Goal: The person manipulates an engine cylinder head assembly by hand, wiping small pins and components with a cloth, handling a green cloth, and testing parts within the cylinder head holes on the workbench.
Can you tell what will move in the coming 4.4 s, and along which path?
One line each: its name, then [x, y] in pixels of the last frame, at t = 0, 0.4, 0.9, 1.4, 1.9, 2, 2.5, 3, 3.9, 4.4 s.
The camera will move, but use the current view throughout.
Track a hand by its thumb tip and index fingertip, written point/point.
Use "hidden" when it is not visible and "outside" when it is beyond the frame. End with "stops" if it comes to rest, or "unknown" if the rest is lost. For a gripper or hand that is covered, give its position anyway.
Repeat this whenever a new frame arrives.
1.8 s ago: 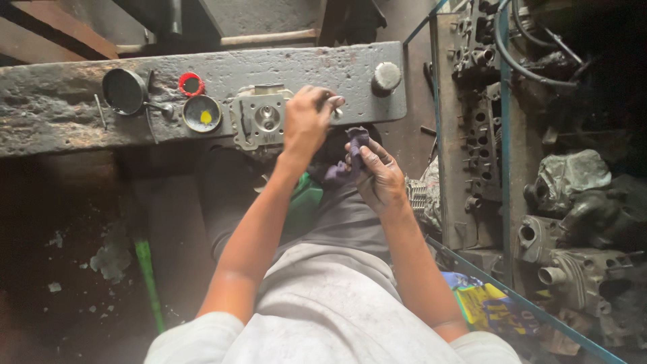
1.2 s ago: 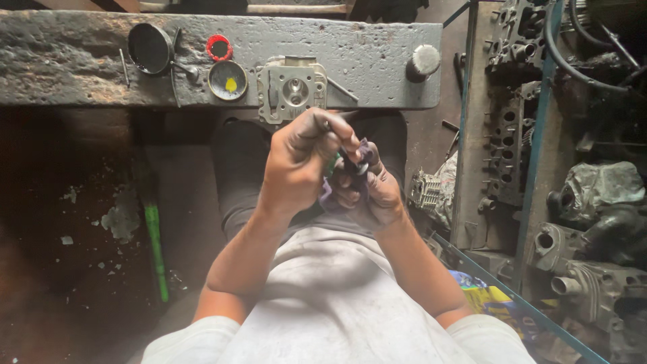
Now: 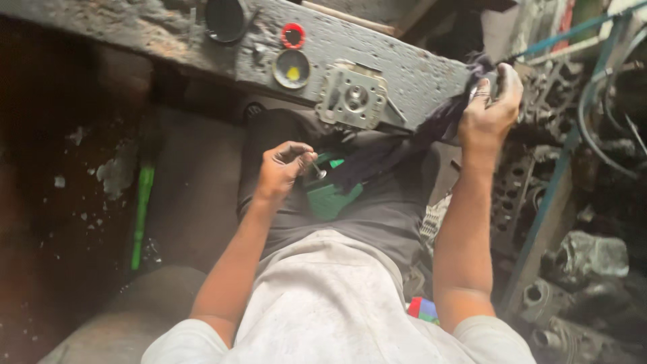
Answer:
purple cloth rag: [420, 136] [447, 96] stops
small steel engine valve: [316, 169] hidden hidden hidden hidden hidden [299, 141] [353, 176] [361, 187] [356, 178]
round black paste tin: [225, 18] [225, 18] [225, 22] [210, 44] stops
left hand: [311, 154]/[312, 151] [302, 150]/[304, 147] [302, 149]/[304, 146] [305, 149]/[306, 146] [302, 146]/[303, 144] [284, 141]/[285, 139] [284, 134]/[281, 113] [343, 163]/[336, 150] [353, 174]/[341, 165] [348, 172]/[350, 161]
right hand: [489, 71]/[500, 53] [230, 74]/[222, 49] [226, 50]/[228, 51] [229, 74]/[220, 66] [217, 71]/[210, 43] [238, 77]/[226, 66] [367, 154]/[338, 133] [367, 191]/[368, 168] [369, 196]/[372, 178] [370, 191]/[367, 172]

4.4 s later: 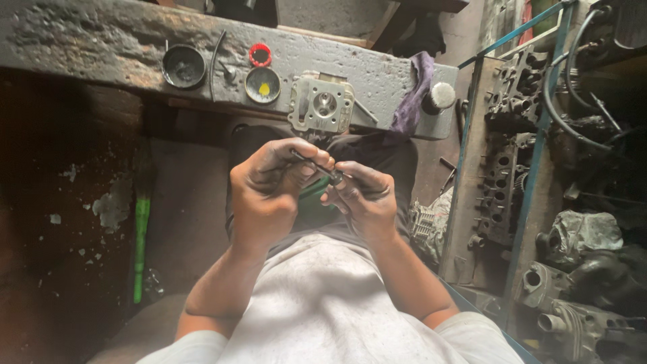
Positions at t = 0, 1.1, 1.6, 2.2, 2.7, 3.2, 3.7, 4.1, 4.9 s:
small steel engine valve: [320, 168] [296, 162] [322, 171] [327, 171] [337, 169] [335, 152] [349, 144] [337, 107] [329, 113]
left hand: [313, 164]/[312, 153] [295, 150]/[281, 149] [318, 157]/[301, 154] [319, 164]/[317, 151] [334, 161]/[325, 149] [322, 149]/[330, 131] [339, 153]/[336, 144] [309, 132]/[299, 131] [311, 130]/[315, 128]
right hand: [345, 185]/[340, 167] [392, 145]/[407, 113] [341, 171]/[343, 148] [343, 185]/[340, 167] [347, 184]/[351, 167] [350, 166]/[352, 144] [360, 136]/[398, 98] [342, 108]/[357, 92] [340, 136]/[343, 93]

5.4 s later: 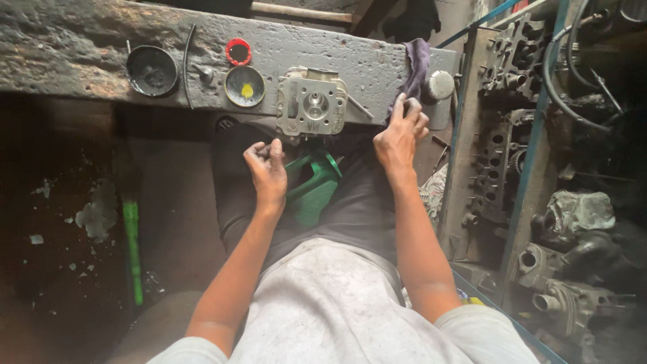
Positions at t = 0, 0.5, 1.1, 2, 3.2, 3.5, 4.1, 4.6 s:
short grey rubber tube: [359, 106] [359, 107] [330, 176] [303, 181] hidden hidden hidden hidden
left hand: [278, 144]/[265, 141] [308, 148]/[271, 128] [318, 146]/[310, 122] [305, 129]/[299, 118] [323, 141]/[324, 130] [319, 136]/[320, 126] [313, 138]/[308, 91] [314, 138]/[304, 89]
right hand: [392, 128]/[405, 95] [369, 113]/[374, 110] [339, 184]/[336, 181] [308, 186]/[299, 173] [314, 137]/[310, 123] [311, 134]/[305, 123] [308, 143]/[305, 130] [302, 145]/[307, 127]

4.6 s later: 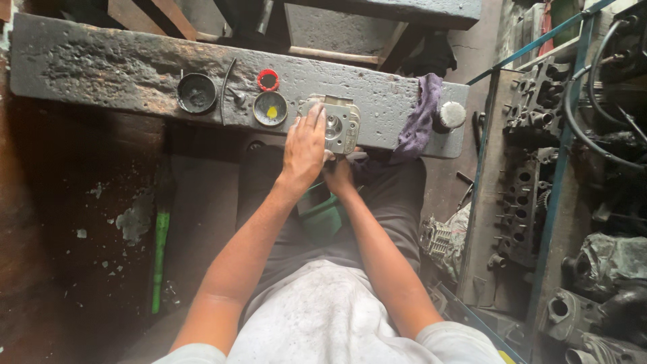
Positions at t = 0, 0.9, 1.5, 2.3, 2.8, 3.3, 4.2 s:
small steel engine valve: [330, 133] [330, 133] [330, 133] [330, 133] [330, 133] [330, 133] [366, 128]
short grey rubber tube: hidden hidden hidden hidden [335, 177] [379, 129] [357, 112]
left hand: [329, 154]/[322, 108] [327, 153]/[320, 108] [328, 153]/[322, 108] [329, 152]/[325, 110] [335, 151]/[329, 110] [320, 148]/[321, 143] [318, 162]/[292, 155]
right hand: [320, 164]/[326, 148] [312, 158]/[320, 147] [323, 161]/[324, 149] [324, 154]/[324, 144] [338, 186]/[339, 178] [380, 101]/[390, 95] [378, 110]/[374, 112]

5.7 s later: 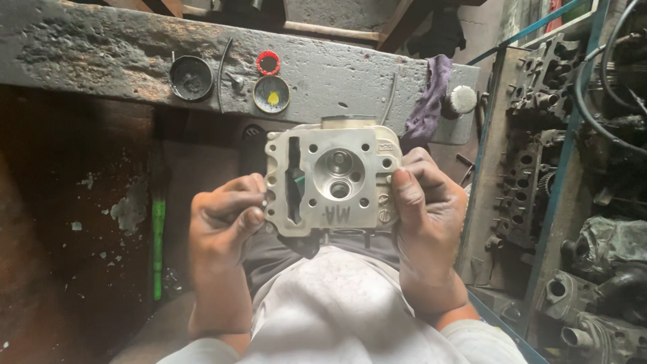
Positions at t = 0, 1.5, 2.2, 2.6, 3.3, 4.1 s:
small aluminium cylinder head: [334, 177] [323, 115] [326, 112] [322, 114] [327, 126] [327, 126]
left hand: [261, 217]/[271, 202] [290, 130]/[292, 131] [274, 132]/[271, 133] [261, 158]/[265, 160] [263, 154]/[262, 154] [246, 152]/[247, 149]
right hand: [397, 173]/[387, 189] [360, 114]/[356, 120] [333, 110]/[344, 91] [286, 132]/[308, 91] [276, 130]/[280, 107] [275, 130]/[282, 105]

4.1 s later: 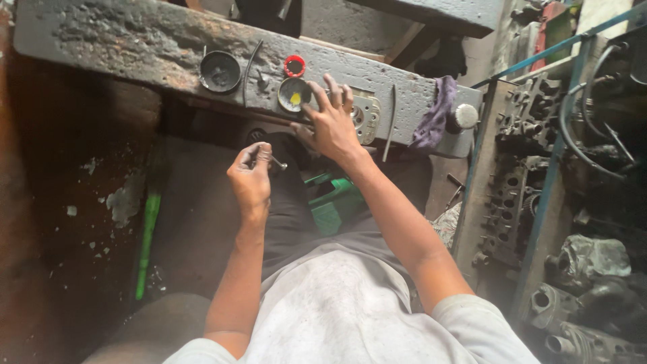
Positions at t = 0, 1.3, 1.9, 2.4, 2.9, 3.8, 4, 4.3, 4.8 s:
small steel engine valve: [276, 162] [374, 213] [383, 222] [389, 222] [385, 213] [389, 217] [386, 219] [383, 212] [391, 212]
left hand: [267, 144]/[267, 143] [364, 209]/[367, 200] [377, 217]/[381, 210] [375, 216]/[385, 210] [371, 206]/[378, 199] [378, 212]/[377, 201] [380, 214]/[377, 202] [378, 208]/[373, 195] [386, 209]/[380, 196]
right hand: [295, 127]/[304, 105] [368, 246]/[404, 202] [362, 236]/[401, 205] [372, 233]/[406, 210] [371, 229]/[396, 210] [364, 221]/[413, 211] [356, 217]/[378, 209] [364, 221]/[399, 208] [372, 210]/[408, 196]

